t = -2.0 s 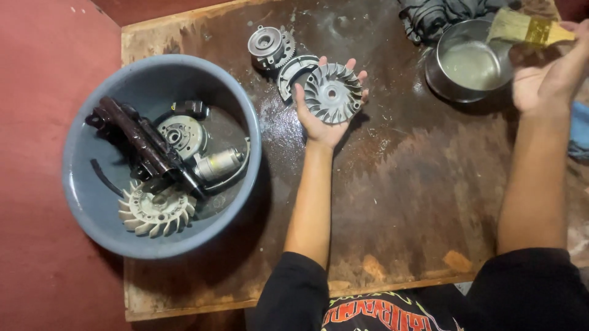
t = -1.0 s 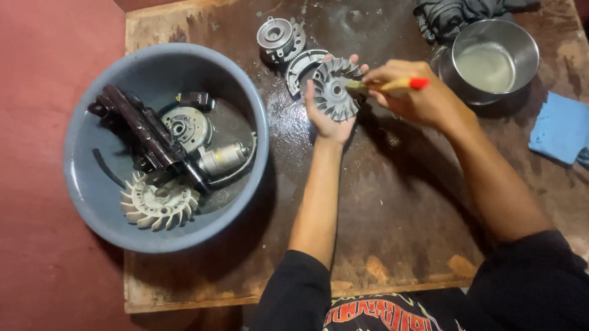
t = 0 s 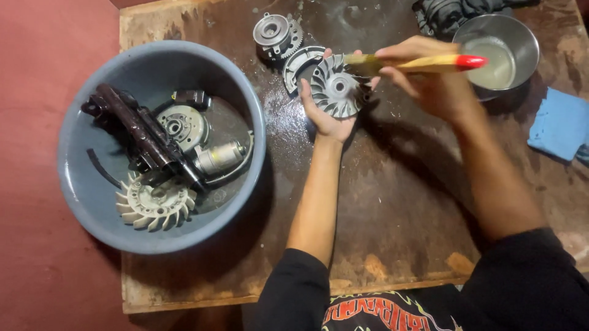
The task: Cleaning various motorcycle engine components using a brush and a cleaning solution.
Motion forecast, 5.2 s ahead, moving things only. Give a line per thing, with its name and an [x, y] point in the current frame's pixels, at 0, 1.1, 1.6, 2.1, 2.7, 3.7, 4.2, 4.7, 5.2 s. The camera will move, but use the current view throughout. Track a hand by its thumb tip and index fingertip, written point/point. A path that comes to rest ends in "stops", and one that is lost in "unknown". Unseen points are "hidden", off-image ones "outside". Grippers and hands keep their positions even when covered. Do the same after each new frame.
silver finned metal pulley disc: [340, 86] [325, 80] [336, 92] [322, 84] [325, 78] [344, 86] stops
wooden paintbrush with red tip: [414, 63] [391, 65] [394, 72] [383, 79] [404, 63] [393, 61] [418, 73] [412, 76] [407, 86]
left hand: [300, 79]/[330, 50] [307, 78]/[325, 46] [312, 84]/[338, 52] [322, 82]/[315, 51] [316, 79]/[317, 47] [321, 81]/[340, 51] [315, 77]/[349, 58] [315, 76]/[345, 59] [317, 82]/[353, 81]
right hand: [385, 71]/[381, 56] [355, 85]/[352, 70] [360, 92]/[358, 81] [357, 98]/[356, 88] [355, 78]/[356, 74] [359, 70]/[359, 68] [367, 78]/[369, 71] [357, 79]/[360, 79] [352, 82]/[355, 79]

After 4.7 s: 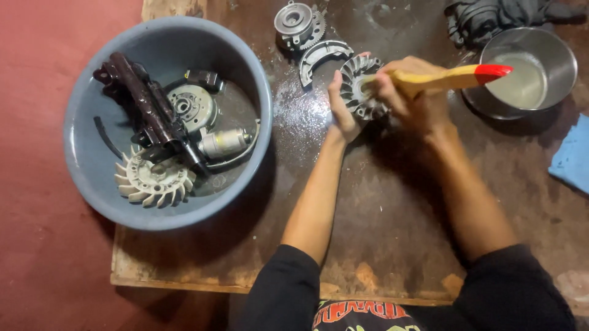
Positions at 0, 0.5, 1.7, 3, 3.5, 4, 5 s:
silver finned metal pulley disc: [364, 87] [365, 86] [365, 84] [367, 89] [370, 80] [370, 75] [365, 76]
wooden paintbrush with red tip: [434, 80] [428, 89] [451, 56] [445, 31] [447, 16] [437, 26] [437, 83]
left hand: [333, 69]/[367, 55] [335, 76]/[373, 79] [348, 76]/[374, 44] [349, 86]/[373, 81] [354, 80]/[381, 66] [356, 73]/[379, 66] [351, 68]/[375, 37]
right hand: [376, 76]/[380, 77] [371, 79]/[374, 76] [394, 55]/[396, 58] [384, 37]/[380, 44] [396, 30]/[392, 40] [387, 43]/[388, 42] [400, 78]/[403, 77]

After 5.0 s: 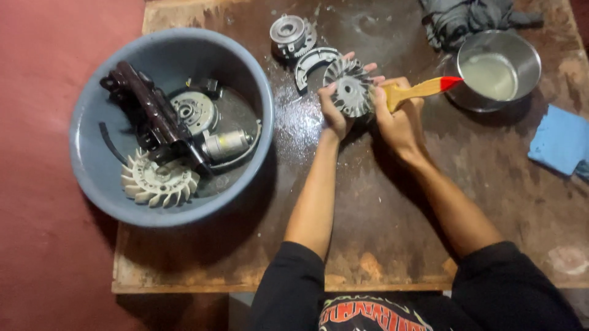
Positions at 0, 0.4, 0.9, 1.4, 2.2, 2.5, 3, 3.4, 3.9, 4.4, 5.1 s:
silver finned metal pulley disc: [348, 88] [343, 91] [351, 94] [365, 94] [366, 92] [365, 88] [362, 91] [361, 91] [351, 92] [354, 91] [363, 94]
wooden paintbrush with red tip: [412, 91] [431, 86] [444, 92] [466, 69] [412, 69] [438, 69] [448, 53] [509, 28] [528, 51] [558, 33] [419, 64]
left hand: [334, 81]/[353, 54] [324, 85]/[347, 59] [336, 88]/[353, 67] [343, 91]/[367, 81] [348, 89]/[371, 64] [343, 80]/[372, 57] [341, 83]/[365, 60] [346, 83]/[367, 56] [331, 83]/[349, 58] [330, 80]/[351, 55] [347, 89]/[368, 64]
right hand: [379, 88]/[382, 87] [392, 85]/[391, 85] [402, 84]/[401, 84] [418, 73]/[417, 77] [385, 80]/[392, 85] [408, 80]/[403, 84] [414, 69]/[405, 73] [493, 29]/[492, 41] [503, 57]/[517, 60] [571, 34]/[557, 44] [394, 63]/[395, 62]

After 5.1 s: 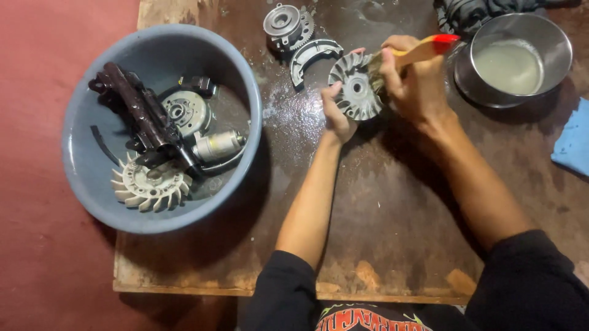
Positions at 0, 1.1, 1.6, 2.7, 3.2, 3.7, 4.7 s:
wooden paintbrush with red tip: [412, 54] [427, 70] [429, 77] [395, 89] [394, 80] [410, 67] [407, 79]
left hand: [337, 82]/[362, 54] [325, 79]/[352, 50] [323, 74]/[358, 50] [325, 76]/[369, 65] [325, 75]/[369, 64] [327, 76]/[375, 68] [328, 73]/[374, 61]
right hand: [384, 54]/[386, 52] [387, 75]/[388, 67] [380, 118]/[384, 83] [368, 114]/[372, 90] [364, 106]/[371, 79] [367, 93]/[379, 70] [363, 90]/[362, 76]

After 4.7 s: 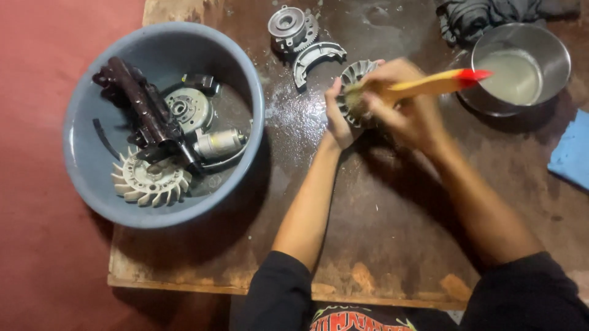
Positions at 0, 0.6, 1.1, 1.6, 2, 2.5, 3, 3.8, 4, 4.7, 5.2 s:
silver finned metal pulley disc: [361, 93] [356, 90] [356, 89] [359, 94] [357, 93] [364, 95] [354, 91] [349, 90] [349, 91] [357, 95] [356, 98]
wooden paintbrush with red tip: [414, 88] [408, 102] [405, 107] [403, 114] [403, 110] [456, 84] [543, 55] [580, 46] outside [456, 59] [428, 73]
left hand: [335, 79]/[381, 69] [324, 79]/[371, 63] [325, 81]/[369, 64] [329, 82]/[367, 69] [326, 80]/[365, 63] [334, 79]/[376, 61] [324, 77]/[362, 57] [317, 77]/[358, 56] [316, 81]/[354, 55] [341, 91]/[356, 60] [334, 86]/[361, 72]
right hand: [370, 97]/[369, 83] [377, 104]/[373, 94] [371, 110]/[368, 103] [378, 111]/[379, 104] [374, 114]/[373, 108] [407, 80]/[411, 74] [519, 62]/[533, 59] [569, 51]/[570, 43] [582, 45]/[584, 34] [436, 62]/[441, 52] [387, 102]/[402, 79]

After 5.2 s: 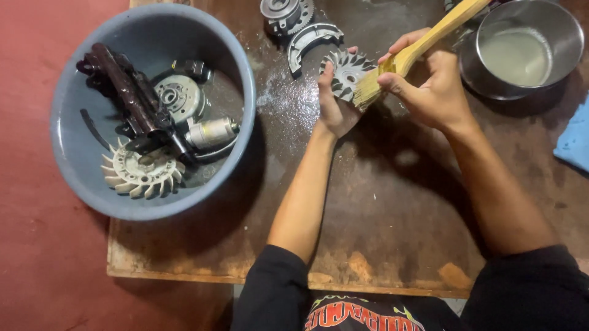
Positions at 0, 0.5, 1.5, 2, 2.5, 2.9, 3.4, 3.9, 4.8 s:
wooden paintbrush with red tip: [421, 46] [403, 53] [443, 51] [445, 51] [395, 86] [427, 60] [417, 76] [401, 85] [405, 85]
left hand: [324, 65]/[355, 49] [325, 67]/[359, 48] [334, 72]/[364, 52] [329, 73]/[364, 50] [323, 69]/[366, 53] [323, 69]/[363, 48] [324, 66]/[366, 47] [321, 65]/[364, 44] [327, 63]/[372, 49]
right hand: [378, 79]/[394, 54] [371, 91]/[374, 65] [379, 87]/[388, 50] [377, 92]/[385, 53] [358, 116]/[359, 77] [367, 96]/[376, 55] [363, 102]/[367, 66] [369, 115]/[360, 71] [376, 104]/[372, 66]

